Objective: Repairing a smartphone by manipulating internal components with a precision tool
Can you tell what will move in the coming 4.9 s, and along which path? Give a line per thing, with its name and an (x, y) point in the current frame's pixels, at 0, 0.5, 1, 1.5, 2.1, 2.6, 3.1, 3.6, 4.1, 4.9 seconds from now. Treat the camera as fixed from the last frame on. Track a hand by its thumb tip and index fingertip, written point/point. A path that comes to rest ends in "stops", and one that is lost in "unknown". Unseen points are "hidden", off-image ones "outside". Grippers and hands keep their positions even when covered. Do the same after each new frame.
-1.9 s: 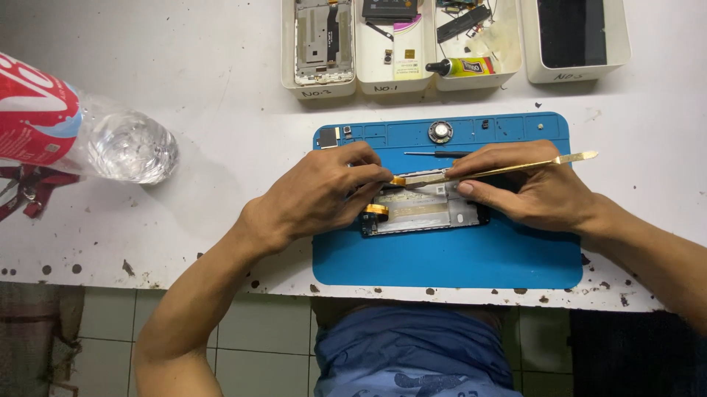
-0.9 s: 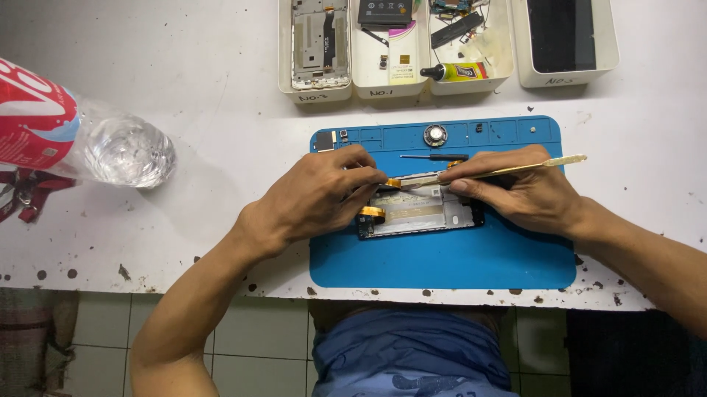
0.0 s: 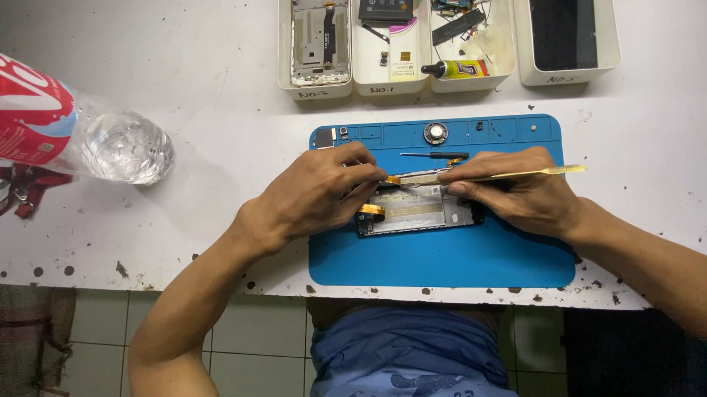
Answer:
right hand: (454, 194)/(440, 174) (460, 174)/(447, 172) (454, 182)/(438, 176) (460, 174)/(447, 171) (459, 176)/(443, 174) (461, 171)/(447, 170) (461, 174)/(444, 172) (459, 178)/(442, 174) (455, 182)/(442, 168) (455, 187)/(445, 171)

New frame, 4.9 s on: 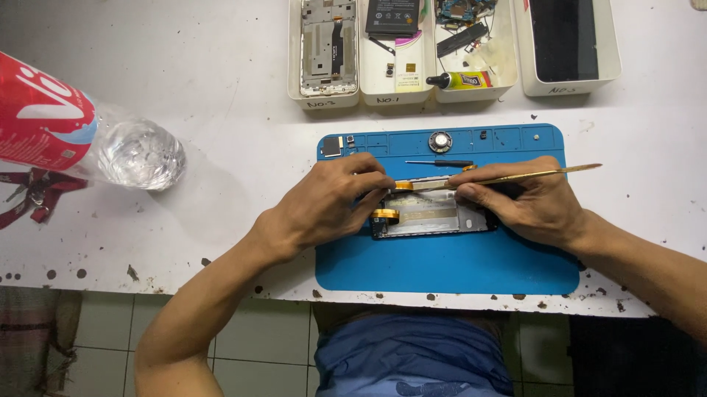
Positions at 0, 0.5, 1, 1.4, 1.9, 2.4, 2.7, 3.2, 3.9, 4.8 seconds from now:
gold metal pry tool: (505, 179) (506, 188) (505, 192) (507, 188) (507, 189) (508, 191) (504, 202) (503, 203) (499, 208) (502, 202)
right hand: (461, 193)/(451, 178) (462, 204)/(449, 185) (462, 207)/(451, 187) (463, 202)/(452, 188) (464, 206)/(453, 188) (462, 205)/(452, 187) (459, 210)/(450, 195) (457, 212)/(449, 197) (455, 205)/(443, 204) (459, 206)/(449, 202)

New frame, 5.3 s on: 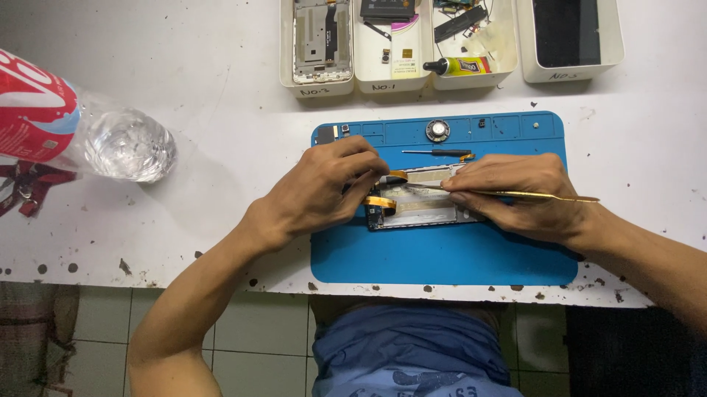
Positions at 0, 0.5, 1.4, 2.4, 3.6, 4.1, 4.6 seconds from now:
right hand: (457, 196)/(444, 192) (457, 197)/(441, 193) (457, 197)/(442, 193) (457, 182)/(447, 177) (455, 181)/(441, 176) (455, 184)/(441, 178) (452, 187)/(440, 182)

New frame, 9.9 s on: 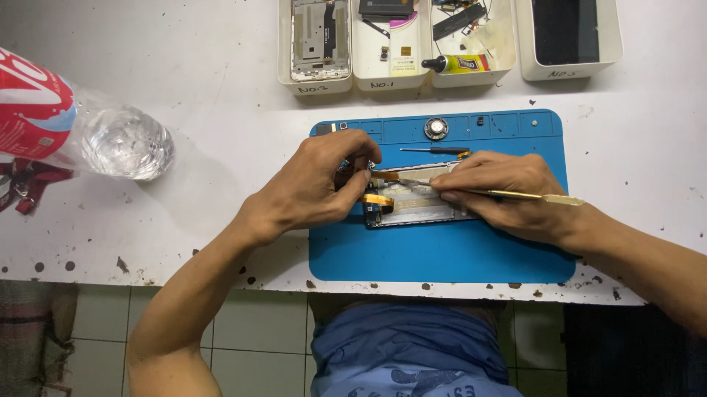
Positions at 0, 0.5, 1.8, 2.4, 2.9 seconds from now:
gold metal pry tool: (492, 192) (495, 188) (484, 207) (489, 190) (489, 197)

